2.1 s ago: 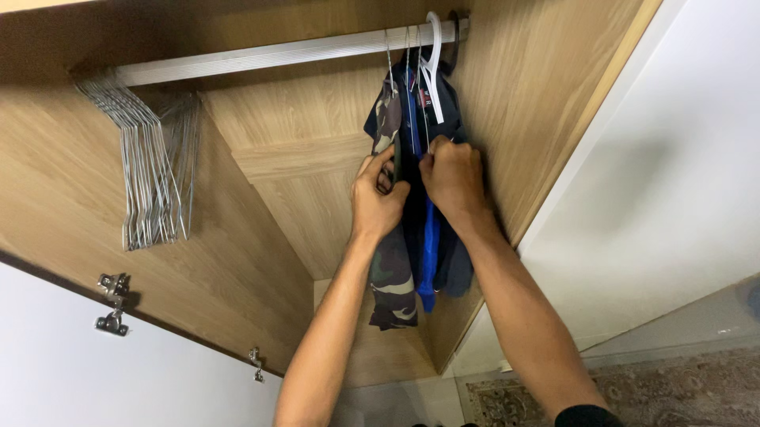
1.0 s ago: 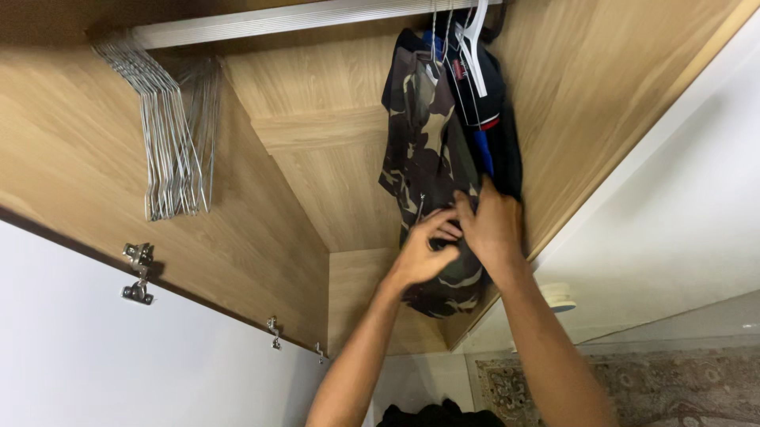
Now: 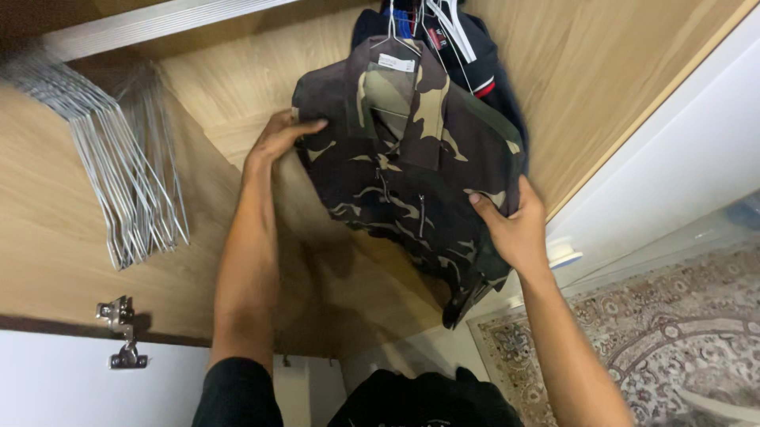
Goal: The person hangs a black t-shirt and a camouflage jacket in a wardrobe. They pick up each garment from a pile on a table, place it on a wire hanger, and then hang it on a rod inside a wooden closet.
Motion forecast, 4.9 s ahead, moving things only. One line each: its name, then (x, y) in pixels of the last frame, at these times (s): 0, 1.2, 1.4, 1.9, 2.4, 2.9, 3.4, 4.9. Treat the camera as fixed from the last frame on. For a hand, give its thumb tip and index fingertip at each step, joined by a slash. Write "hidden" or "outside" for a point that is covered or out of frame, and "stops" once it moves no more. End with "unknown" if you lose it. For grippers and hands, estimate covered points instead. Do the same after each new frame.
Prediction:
camouflage jacket on a wire hanger: (410, 172) (450, 158) (463, 148) (482, 158) (478, 121) (502, 225) stops
left hand: (323, 128)/(319, 114) (476, 96)/(444, 31) (473, 82)/(458, 27) (492, 56)/outside (493, 105)/(460, 73) (461, 227)/(454, 209) (383, 240)/(381, 255) (311, 200)/(297, 182)
right hand: (473, 194)/(487, 172) (518, 110)/(535, 81) (519, 87)/(532, 69) (523, 77)/(532, 60) (535, 121)/(547, 99) (507, 218)/(509, 216) (442, 234)/(445, 244) (295, 141)/(300, 140)

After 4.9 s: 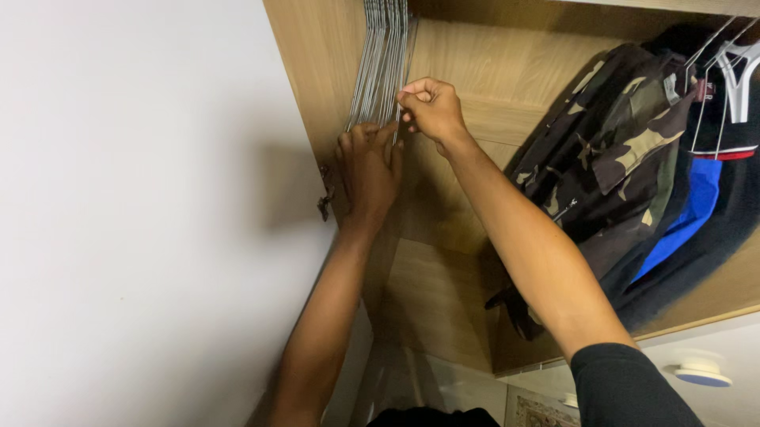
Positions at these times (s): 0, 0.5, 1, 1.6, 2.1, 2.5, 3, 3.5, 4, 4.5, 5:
bare wire hanger: (401, 77) (418, 87) (463, 113) (503, 245) (442, 317) (391, 352) (316, 379) outside outside outside outside
left hand: (398, 142)/(394, 122) (400, 151)/(394, 137) (394, 188)/(380, 170) (404, 250)/(389, 233) (333, 282)/(342, 258) (254, 339)/(276, 320) (174, 410)/(196, 385) outside outside outside outside
right hand: (400, 92)/(402, 93) (420, 95)/(419, 98) (473, 118)/(469, 120) (534, 275)/(524, 271) (513, 368)/(501, 365) (470, 375)/(457, 374) (409, 384)/(400, 380) (335, 345)/(321, 339) outside outside outside

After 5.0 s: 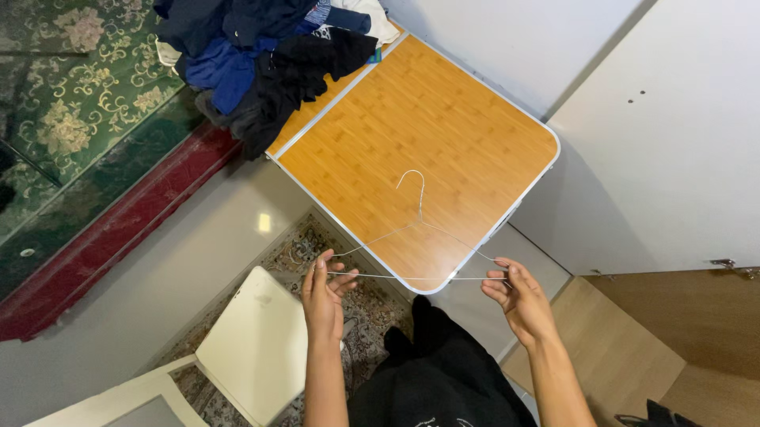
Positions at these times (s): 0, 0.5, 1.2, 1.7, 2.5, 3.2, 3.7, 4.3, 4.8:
bare wire hanger: (418, 247) (393, 192) (367, 131) (368, 121) (386, 95) (401, 71) (404, 73) (403, 60) (403, 60)
left hand: (320, 262)/(331, 251) (302, 199)/(312, 193) (272, 99)/(285, 100) (276, 72)/(289, 76) (311, 49)/(314, 55) (342, 33)/(340, 32) (348, 43)/(341, 38) (348, 45)/(347, 34) (339, 45)/(336, 31)
right hand: (514, 265)/(498, 261) (475, 177)/(460, 176) (427, 127)/(418, 125) (411, 131)/(405, 128) (426, 96)/(424, 97) (447, 67)/(445, 69) (434, 61)/(448, 60) (391, 54)/(409, 41) (387, 53)/(406, 42)

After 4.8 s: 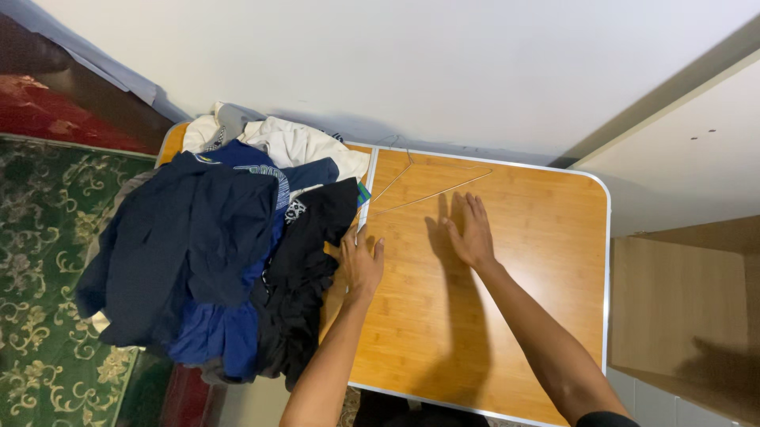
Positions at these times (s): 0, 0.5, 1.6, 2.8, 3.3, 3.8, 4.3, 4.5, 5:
navy jacket with a badge: (180, 243) (180, 243) (180, 243) (153, 234) (148, 287) (214, 291) (430, 308) (468, 316) (474, 317)
left hand: (382, 239)/(365, 223) (393, 275)/(387, 266) (228, 369)/(226, 352) (86, 268)/(84, 261) (187, 358)/(181, 345) (105, 413)/(111, 380) (308, 316)/(335, 290) (429, 318)/(450, 301) (447, 348)/(446, 319)
right hand: (447, 220)/(460, 194) (449, 278)/(446, 265) (321, 334)/(323, 332) (188, 268)/(204, 253) (167, 248)/(187, 233) (228, 284)/(240, 257) (473, 327)/(466, 292) (513, 325)/(498, 299) (548, 362)/(545, 336)

